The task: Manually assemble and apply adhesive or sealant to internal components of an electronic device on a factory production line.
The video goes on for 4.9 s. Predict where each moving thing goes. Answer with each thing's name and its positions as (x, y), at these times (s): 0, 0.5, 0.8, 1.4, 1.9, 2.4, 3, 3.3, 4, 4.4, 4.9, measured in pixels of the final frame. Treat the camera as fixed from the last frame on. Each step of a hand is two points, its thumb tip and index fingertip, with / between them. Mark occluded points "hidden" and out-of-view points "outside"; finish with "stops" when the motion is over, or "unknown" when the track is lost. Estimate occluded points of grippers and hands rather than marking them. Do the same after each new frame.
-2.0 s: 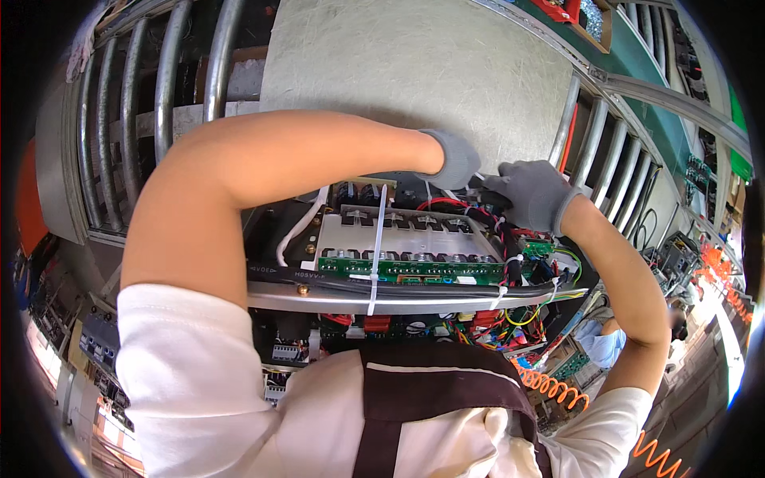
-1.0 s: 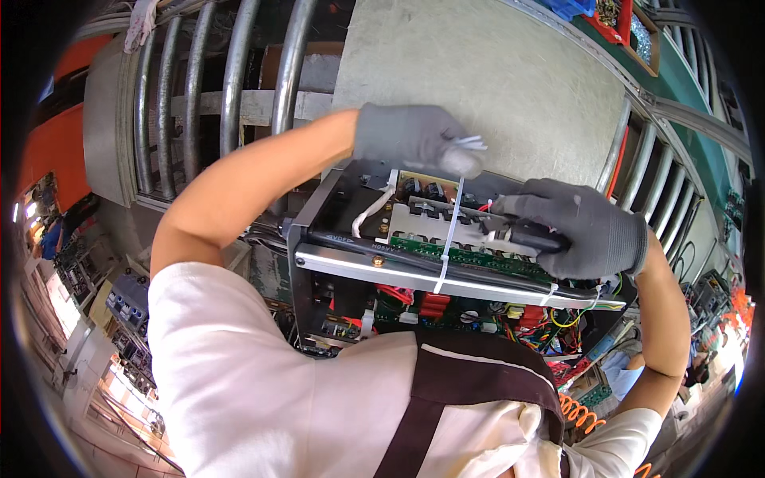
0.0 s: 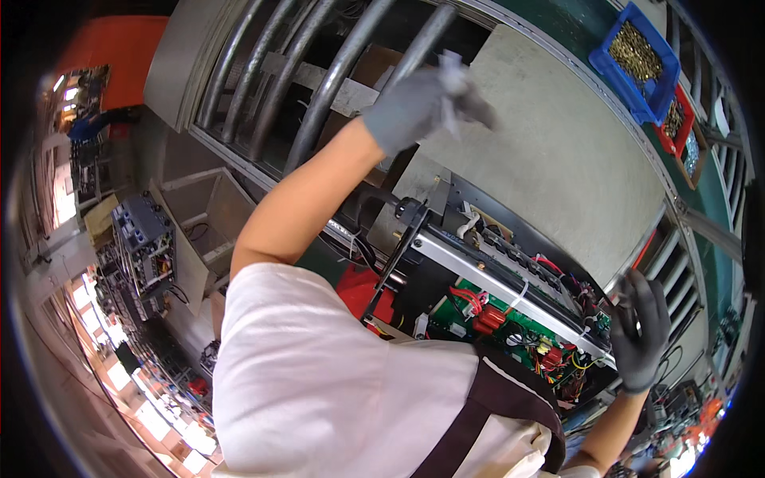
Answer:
open black electronics chassis: (493, 287) (493, 287) (493, 287) (507, 308) (502, 299) (514, 249) (517, 298) stops
black-handled wire cutters: (626, 313) (623, 368) (613, 393) (565, 414) (580, 403) (519, 398) (465, 402) (453, 431) hidden hidden hidden
bunch of white cable tie offcuts: (452, 81) (285, 123) hidden hidden hidden hidden hidden hidden hidden hidden hidden
left hand: (467, 78)/(463, 97) (285, 122)/(295, 123) (316, 125)/(306, 124) (396, 206)/(408, 187) (392, 167)/(403, 149) (375, 116)/(388, 102) (408, 133)/(429, 109) (341, 180)/(329, 167) (390, 325)/(401, 305) (395, 317)/(412, 301) (364, 277)/(389, 242)
right hand: (624, 311)/(634, 270) (627, 363)/(651, 353) (611, 387)/(637, 378) (573, 408)/(588, 409) (577, 401)/(596, 395) (535, 406)/(543, 394) (469, 411)/(482, 403) (454, 426)/(459, 429) (449, 434)/(451, 441) (453, 429)/(454, 432) (450, 430)/(455, 433)

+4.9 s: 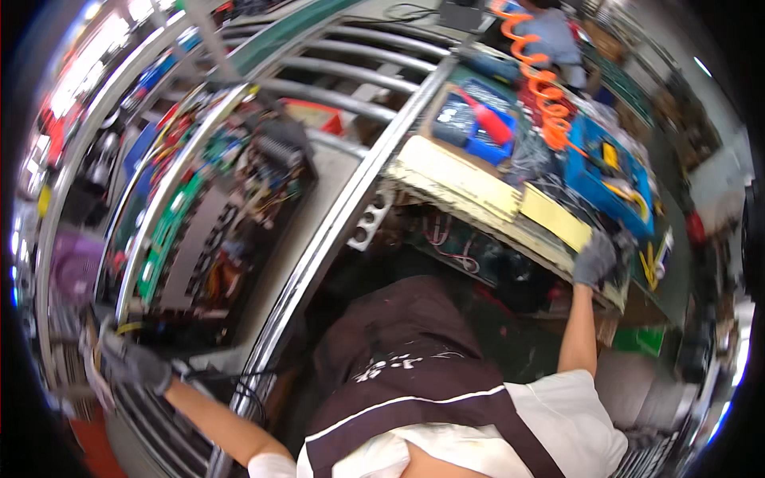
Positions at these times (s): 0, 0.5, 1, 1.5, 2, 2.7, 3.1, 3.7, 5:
red adhesive squeeze bottle: (488, 121) (488, 121) (513, 114) (347, 234) (286, 284) (271, 299) (273, 297) (275, 296) (289, 230)
left hand: (107, 334)/(108, 316) (113, 316)/(112, 307) (115, 305)/(112, 298) (110, 301)/(115, 295) (108, 303)/(113, 296) (108, 304)/(112, 297) (107, 309)/(110, 300) (108, 305)/(108, 294) (104, 314)/(108, 307)
right hand: (594, 240)/(596, 231) (513, 141)/(525, 124) (507, 122)/(524, 112) (371, 215)/(356, 214) (287, 298)/(282, 271) (278, 301)/(263, 293) (279, 299)/(264, 289) (282, 297)/(268, 287) (282, 231)/(294, 221)

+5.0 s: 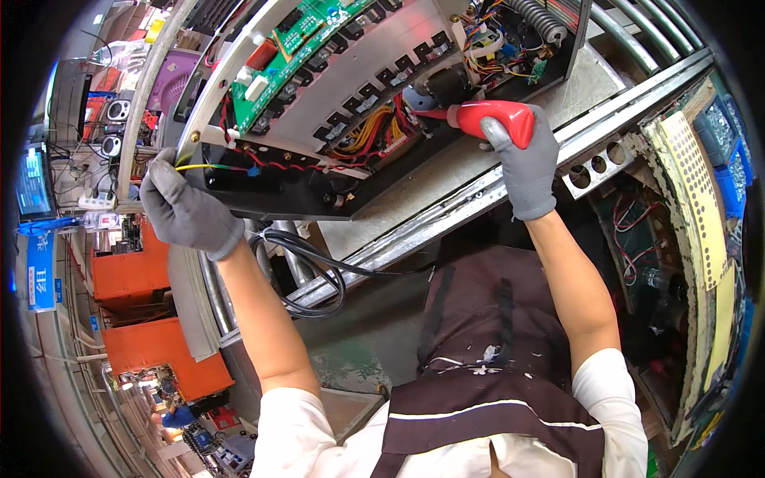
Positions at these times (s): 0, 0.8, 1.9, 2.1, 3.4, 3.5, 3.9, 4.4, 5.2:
red adhesive squeeze bottle: (490, 121) (494, 132) (525, 119) (496, 123) (395, 128) (395, 130) (399, 126) (405, 119) (433, 123)
left hand: (154, 166)/(167, 154) (160, 163)/(166, 153) (408, 184)/(392, 165) (409, 186)/(396, 166) (414, 189)/(403, 167) (414, 189)/(403, 167) (416, 189)/(404, 164) (416, 189)/(404, 165) (391, 156)/(353, 143)
right hand: (484, 118)/(503, 112) (489, 132)/(506, 123) (548, 112)/(528, 108) (514, 112)/(505, 108) (385, 138)/(401, 106) (386, 138)/(400, 107) (391, 139)/(401, 104) (396, 130)/(406, 93) (422, 131)/(442, 99)

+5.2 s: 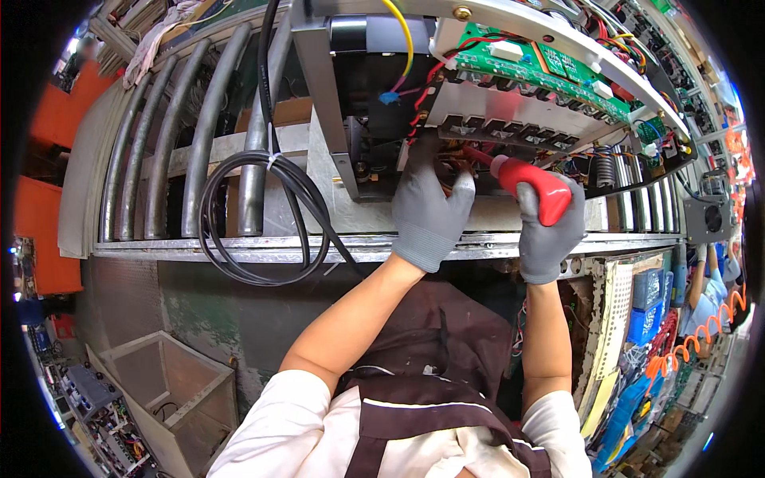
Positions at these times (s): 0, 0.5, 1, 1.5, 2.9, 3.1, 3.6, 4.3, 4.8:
red adhesive squeeze bottle: (528, 184) (532, 172) (506, 167) (509, 170) (526, 210) (557, 221) (552, 238) (551, 241) (596, 271)
left hand: (468, 177)/(439, 137) (463, 193)/(450, 165) (467, 194)/(455, 172) (468, 192)/(457, 171) (457, 189)/(434, 171) (450, 202)/(446, 191) (439, 144)/(445, 133) outside outside
right hand: (516, 182)/(547, 176) (530, 170)/(554, 164) (499, 167)/(526, 158) (496, 171)/(529, 155) (515, 212)/(545, 204) (573, 225)/(560, 214) (571, 244)/(555, 230) (567, 245)/(555, 233) (607, 277)/(604, 267)

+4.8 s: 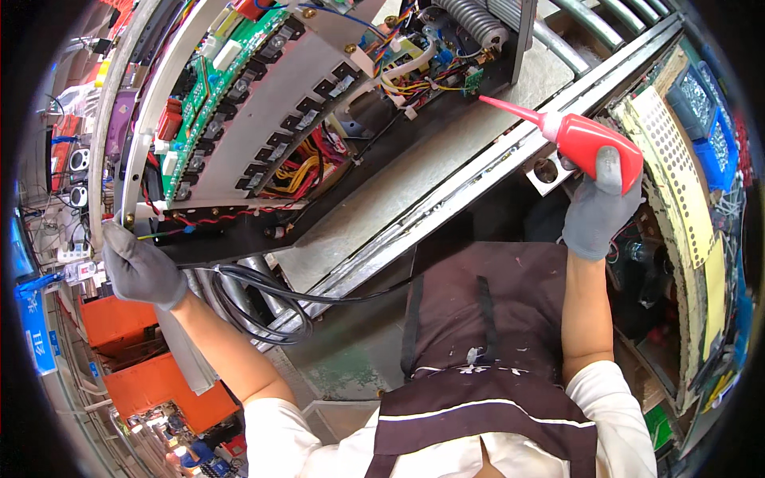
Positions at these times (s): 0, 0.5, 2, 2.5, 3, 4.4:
red adhesive squeeze bottle: (589, 146) (571, 86) (534, 138) (512, 130) (579, 124) (521, 113)
right hand: (607, 144)/(601, 129) (562, 76)/(591, 61) (530, 146)/(536, 120) (529, 144)/(504, 114) (574, 120)/(602, 114) (510, 118)/(543, 94)

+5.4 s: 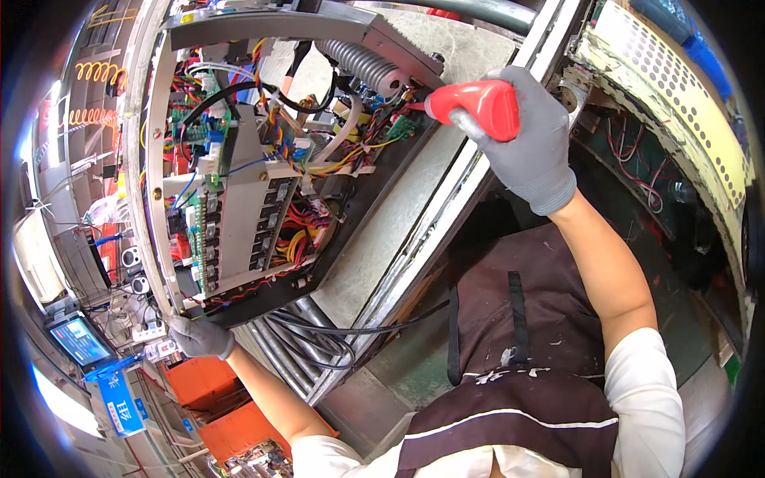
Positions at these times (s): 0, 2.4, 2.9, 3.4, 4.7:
red adhesive squeeze bottle: (471, 108) (471, 125) (471, 138) (522, 107) hidden
right hand: (453, 117)/(488, 82) (438, 157)/(412, 157) (444, 162)/(416, 167) (504, 131)/(514, 108) unknown

